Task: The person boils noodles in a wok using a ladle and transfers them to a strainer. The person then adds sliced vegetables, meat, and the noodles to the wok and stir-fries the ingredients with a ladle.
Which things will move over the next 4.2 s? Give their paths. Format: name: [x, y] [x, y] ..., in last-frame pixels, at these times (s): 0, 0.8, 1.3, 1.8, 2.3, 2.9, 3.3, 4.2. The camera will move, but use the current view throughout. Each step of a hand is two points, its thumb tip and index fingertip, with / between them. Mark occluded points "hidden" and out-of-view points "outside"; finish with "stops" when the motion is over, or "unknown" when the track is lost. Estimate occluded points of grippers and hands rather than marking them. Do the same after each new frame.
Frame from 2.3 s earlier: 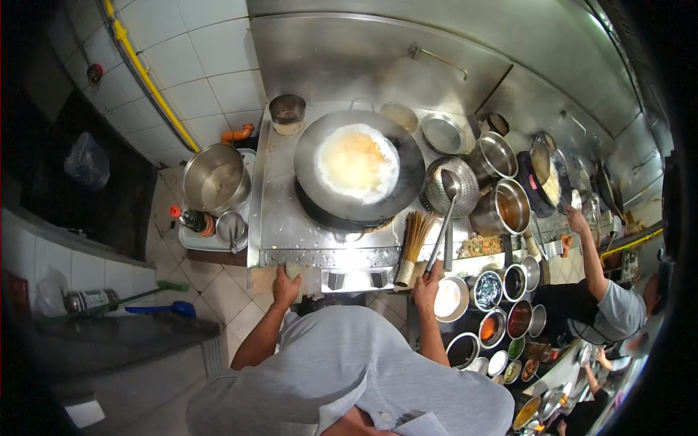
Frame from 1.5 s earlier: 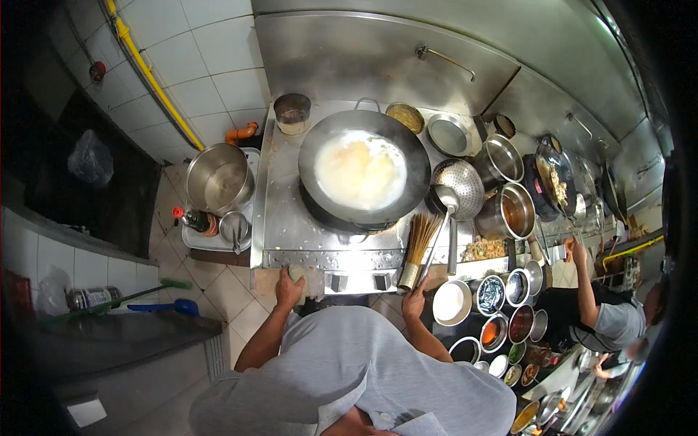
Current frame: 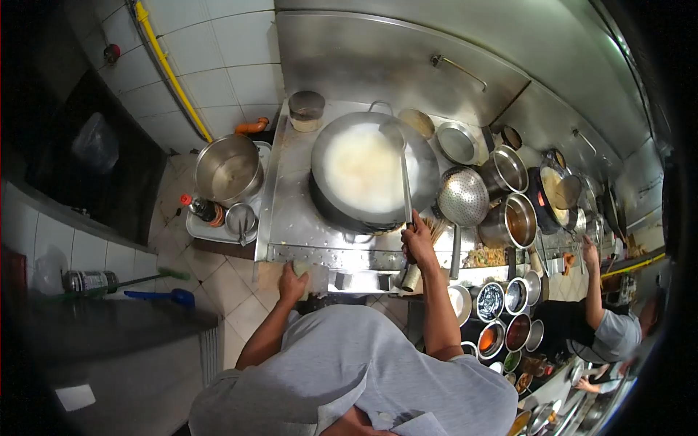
long-handled metal ladle: [406, 180] [392, 217] [422, 196] [394, 198] [396, 221] [420, 196] [386, 206] [426, 213]
grey-green cloth: [300, 269] [300, 269] [300, 269] [300, 269] [300, 269] [300, 269] [300, 269] [330, 243]
left hand: [306, 273]/[292, 261] [307, 273]/[292, 260] [307, 273]/[292, 261] [307, 273]/[292, 261] [307, 273]/[292, 261] [307, 273]/[292, 260] [307, 274]/[292, 262] [336, 232]/[334, 230]
right hand: [405, 233]/[414, 212] [414, 271]/[409, 248] [426, 261]/[435, 234] [396, 246]/[401, 224] [430, 265]/[426, 258] [419, 248]/[427, 221] [397, 247]/[394, 230] [414, 287]/[428, 255]

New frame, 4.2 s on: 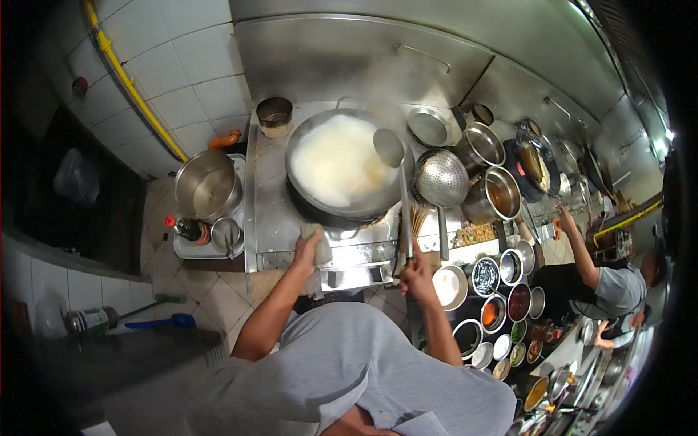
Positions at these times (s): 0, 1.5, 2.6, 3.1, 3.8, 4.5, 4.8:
black wok: [349, 163] [376, 175] [425, 165] [430, 151] [353, 180] [347, 164] [346, 166]
long-handled metal ladle: [405, 198] [429, 183] [442, 206] [448, 192] [466, 150] [464, 153] [435, 195]
yellow noodles: hidden hidden [417, 180] [435, 184] stops
grey-green cloth: [316, 243] [360, 243] [426, 205] [440, 183] [341, 238] [350, 222] [302, 259]
left hand: [320, 232]/[318, 230] [358, 234]/[357, 233] [421, 196]/[420, 195] [435, 180]/[412, 165] [334, 228]/[332, 229] [346, 214]/[343, 213] [311, 250]/[294, 251]
right hand: [404, 273]/[414, 240] [440, 267]/[444, 237] [450, 265]/[450, 234] [446, 263]/[453, 229] [463, 184]/[465, 169] [495, 184]/[498, 189] [480, 237]/[473, 227]

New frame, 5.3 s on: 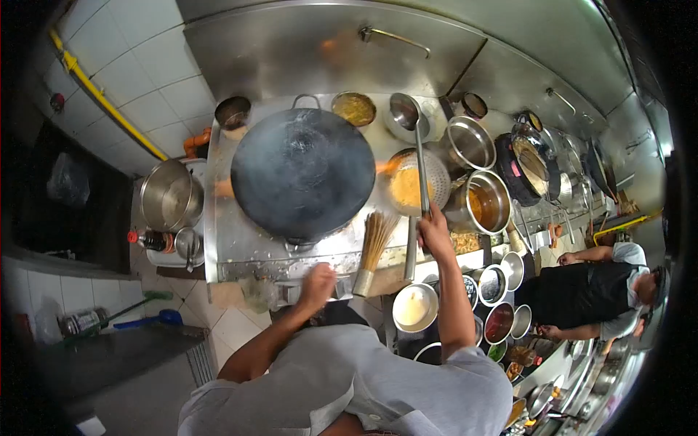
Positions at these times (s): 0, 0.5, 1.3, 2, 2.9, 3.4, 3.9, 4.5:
long-handled metal ladle: [420, 158] [428, 144] [452, 192] [433, 149] [453, 168] [424, 143] [453, 182] [456, 228]
left hand: [334, 275]/[331, 269] [414, 257]/[414, 260] [395, 247]/[392, 251] [399, 256]/[394, 259] [394, 255]/[390, 256] [398, 254]/[392, 258] [394, 254]/[390, 257] [395, 267]/[391, 267]
right hand: [421, 222]/[423, 203] [442, 164]/[432, 158] [461, 258]/[462, 236] [442, 166]/[433, 160] [455, 229]/[455, 209] [435, 153]/[428, 150] [480, 224]/[462, 211] [446, 308]/[454, 282]

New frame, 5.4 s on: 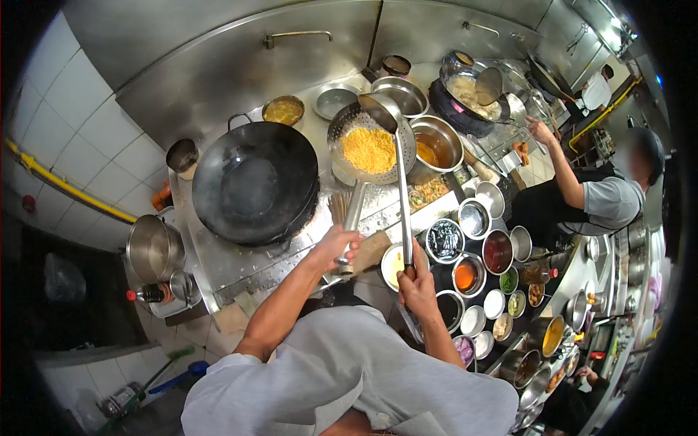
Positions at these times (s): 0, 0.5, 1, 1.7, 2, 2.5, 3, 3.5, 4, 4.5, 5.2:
long-handled metal ladle: [402, 180] [404, 190] [416, 175] [412, 179] [378, 208] [402, 176] [393, 195] [410, 178] [415, 157] [378, 202] [453, 355]
perforated metal strainer: [371, 147] [363, 148] [365, 129] [364, 138] [363, 162] [362, 166] [359, 155] [358, 138] [353, 140] [359, 157] [356, 152]
yellow noodles: [369, 149] [361, 156] [361, 128] [359, 139] [357, 156] [380, 108] [358, 164] [360, 141] [353, 148] [353, 158] [495, 292]
left hand: [361, 236]/[357, 239] [355, 239]/[351, 241] [356, 231]/[353, 228] [354, 241]/[354, 236] [351, 243]/[349, 241] [348, 242]/[345, 244] [344, 241]/[342, 243] [344, 240]/[339, 237] [347, 225]/[344, 225] [352, 235]/[349, 235] [367, 235]/[364, 235]
right hand: [403, 275]/[416, 240] [418, 270]/[418, 246] [410, 279]/[426, 244] [399, 272]/[417, 239] [403, 262]/[392, 248] [407, 280]/[416, 242] [411, 278]/[414, 250] [413, 267]/[426, 233] [408, 261]/[427, 226] [412, 255]/[394, 240] [407, 414]/[422, 391]

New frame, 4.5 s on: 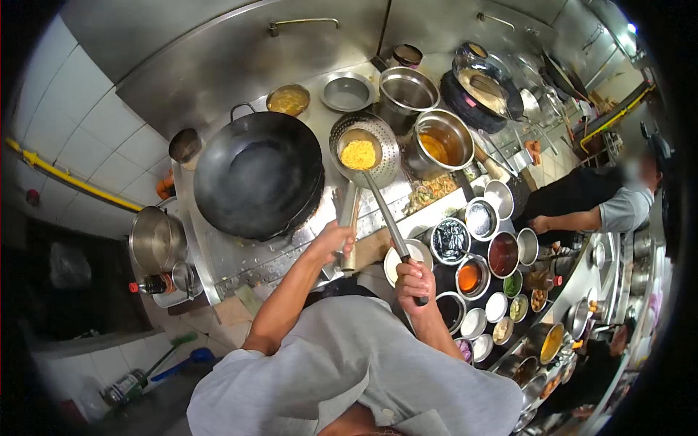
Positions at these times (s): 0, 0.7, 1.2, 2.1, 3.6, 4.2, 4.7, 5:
long-handled metal ladle: [382, 204] [448, 366] outside outside [361, 199] [360, 209] stops
yellow noodles: [358, 155] [496, 306] outside outside hidden hidden hidden hidden
grey-green cloth: hidden hidden hidden hidden [243, 295] [261, 260] [268, 239] [274, 236]
bamboo wok brush: [348, 220] [348, 220] [348, 220] [348, 220] [348, 220] [332, 187] [246, 187] [289, 148]
left hand: [354, 235]/[351, 235] [371, 233]/[368, 232] [442, 379]/[442, 377] [436, 389]/[434, 388] [241, 288]/[237, 283] [235, 254]/[258, 248] [266, 228]/[269, 229] [274, 227]/[279, 228]
right hand: [414, 261]/[397, 244] [398, 419]/[415, 398] outside outside [355, 259]/[367, 243] [342, 244]/[348, 206] [248, 197]/[254, 188] [289, 155]/[298, 142]

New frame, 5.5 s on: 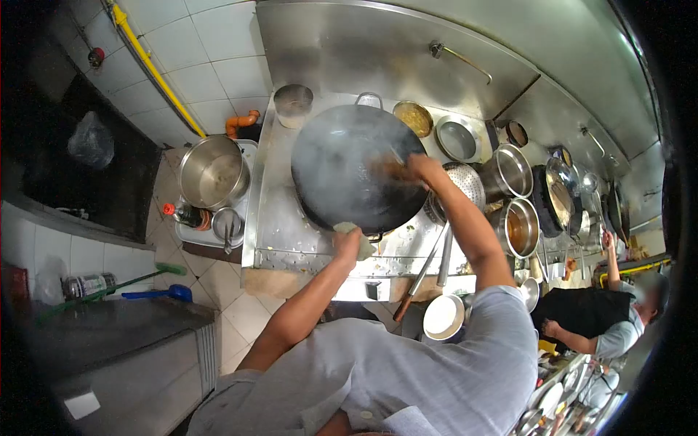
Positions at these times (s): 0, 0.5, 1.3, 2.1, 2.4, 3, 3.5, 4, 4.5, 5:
black wok: [360, 169] [343, 181] [393, 180] [363, 174] stops
long-handled metal ladle: [432, 254] [432, 254] [432, 254] [433, 249] [451, 251] [522, 271] [521, 267] [439, 217] [460, 234] [439, 250]
grey-green cloth: [356, 239] [301, 240] [340, 253] [340, 236] [338, 238] [297, 284] stops
bamboo wok brush: [393, 170] [406, 228] [352, 219] [404, 260] stops
left hand: [358, 228]/[353, 226] [310, 234]/[307, 224] [346, 255]/[329, 230] [341, 226]/[328, 224] [334, 227]/[328, 223] [360, 310]/[360, 307] [389, 283]/[397, 284] [398, 277]/[405, 278] [403, 283]/[410, 284] [382, 322]/[378, 324]
right hand: [400, 173]/[411, 168] [415, 266]/[422, 252] [361, 279]/[377, 242] [405, 297]/[414, 300] [418, 306]/[418, 310] [509, 300]/[512, 298] [505, 322]/[510, 307] [441, 297]/[449, 269] [436, 301]/[453, 279] [411, 303]/[431, 288]

